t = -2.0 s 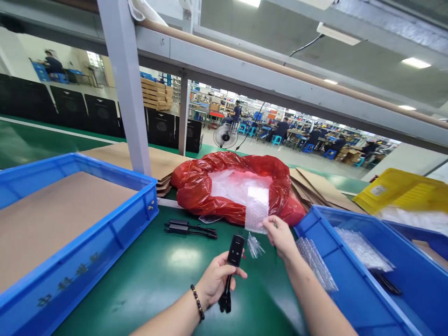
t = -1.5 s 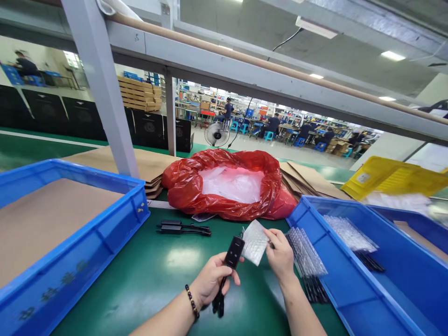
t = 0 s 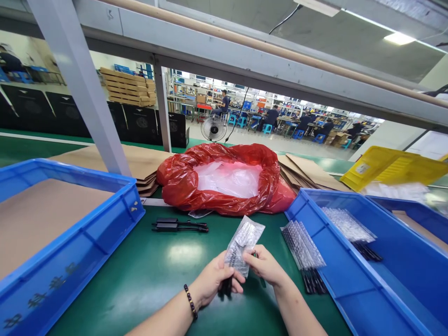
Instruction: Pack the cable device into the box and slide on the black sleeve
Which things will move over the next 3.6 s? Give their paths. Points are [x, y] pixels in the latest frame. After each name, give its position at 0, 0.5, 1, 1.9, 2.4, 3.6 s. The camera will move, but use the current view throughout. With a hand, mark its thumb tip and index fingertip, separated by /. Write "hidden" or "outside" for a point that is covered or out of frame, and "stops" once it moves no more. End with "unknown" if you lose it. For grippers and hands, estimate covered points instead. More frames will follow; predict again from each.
black cable device: [231, 265] [228, 277] [225, 275] [298, 260] hidden hidden
bubble wrap pouch: [243, 245] [238, 267] [229, 255] [291, 244] hidden hidden
black cable device: [171, 226] [171, 226] [171, 226] [171, 226] [170, 227] [211, 252]
small green snips: [263, 281] [260, 277] [290, 270] [333, 261] [221, 227] hidden
left hand: [238, 266]/[240, 256] [240, 274]/[243, 266] [236, 263]/[236, 257] [237, 265]/[236, 267] [238, 302]/[238, 307] [215, 243]/[214, 244]
right hand: [242, 252]/[249, 263] [244, 245]/[247, 259] [230, 253]/[230, 261] [292, 237]/[294, 237] [192, 230]/[193, 229] [241, 276]/[246, 272]

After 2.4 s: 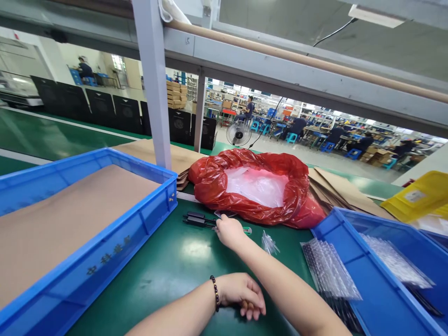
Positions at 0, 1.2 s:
black cable device: [199, 221] [239, 254]
left hand: [265, 308]/[263, 313] [243, 244]/[240, 246]
right hand: [219, 228]/[219, 227] [266, 284]/[270, 281]

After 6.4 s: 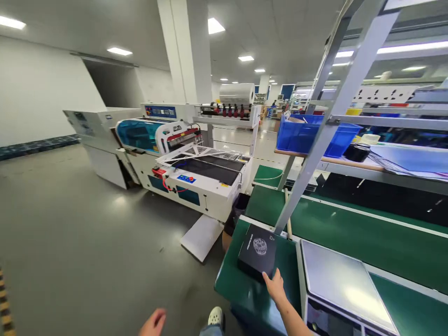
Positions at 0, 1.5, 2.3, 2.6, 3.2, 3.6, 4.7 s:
black cardboard product box: [258, 251] [253, 240] [253, 241] [252, 241] [253, 240] [256, 238] [261, 240]
left hand: [173, 290]/[176, 290] [250, 248]/[248, 255] [246, 248]/[245, 251] [246, 248]/[243, 253] [247, 246]/[245, 255] [243, 243]/[237, 244] [259, 229]/[254, 222]
right hand: [265, 272]/[275, 268] [255, 229]/[255, 221] [255, 230]/[255, 222] [255, 230]/[255, 223] [255, 230]/[254, 222] [247, 226]/[243, 221] [268, 251]/[268, 260]

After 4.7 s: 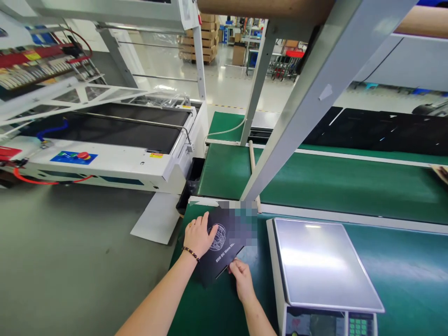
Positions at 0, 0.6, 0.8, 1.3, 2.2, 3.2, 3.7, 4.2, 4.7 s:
black cardboard product box: [219, 244] [219, 243] [219, 242] [219, 243] [215, 239] [215, 244] [208, 250] [203, 251] [204, 251]
left hand: [215, 224]/[207, 212] [215, 224]/[207, 212] [216, 224]/[207, 212] [216, 226]/[208, 212] [242, 256]/[244, 232] [205, 284]/[203, 289] [175, 286]/[182, 292] [240, 249]/[236, 239] [244, 256]/[237, 249]
right hand: [231, 260]/[232, 272] [233, 257]/[238, 255] [232, 257]/[236, 259] [234, 258]/[241, 258] [235, 262]/[239, 263] [253, 234]/[252, 233] [251, 243]/[251, 245] [246, 252]/[246, 257] [247, 253]/[247, 259]

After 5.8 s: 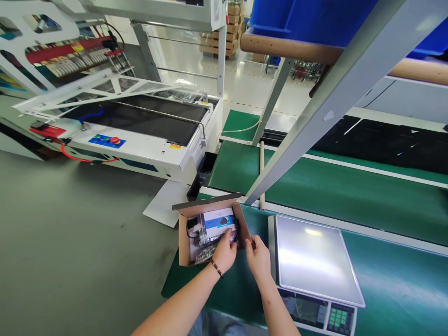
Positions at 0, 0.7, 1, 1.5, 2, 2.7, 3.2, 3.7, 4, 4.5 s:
left hand: [237, 244]/[237, 231] [210, 239]/[215, 225] [184, 236]/[185, 219] [202, 234]/[207, 220] [217, 239]/[220, 221] [203, 271]/[203, 235] [196, 260]/[190, 239] [190, 263]/[194, 242] [193, 259]/[195, 242] [193, 254]/[195, 238]
right hand: [248, 239]/[248, 245] [247, 240]/[246, 238] [234, 245]/[236, 230] [206, 240]/[199, 229] [223, 257]/[222, 248] [241, 246]/[241, 235] [239, 250]/[238, 240] stops

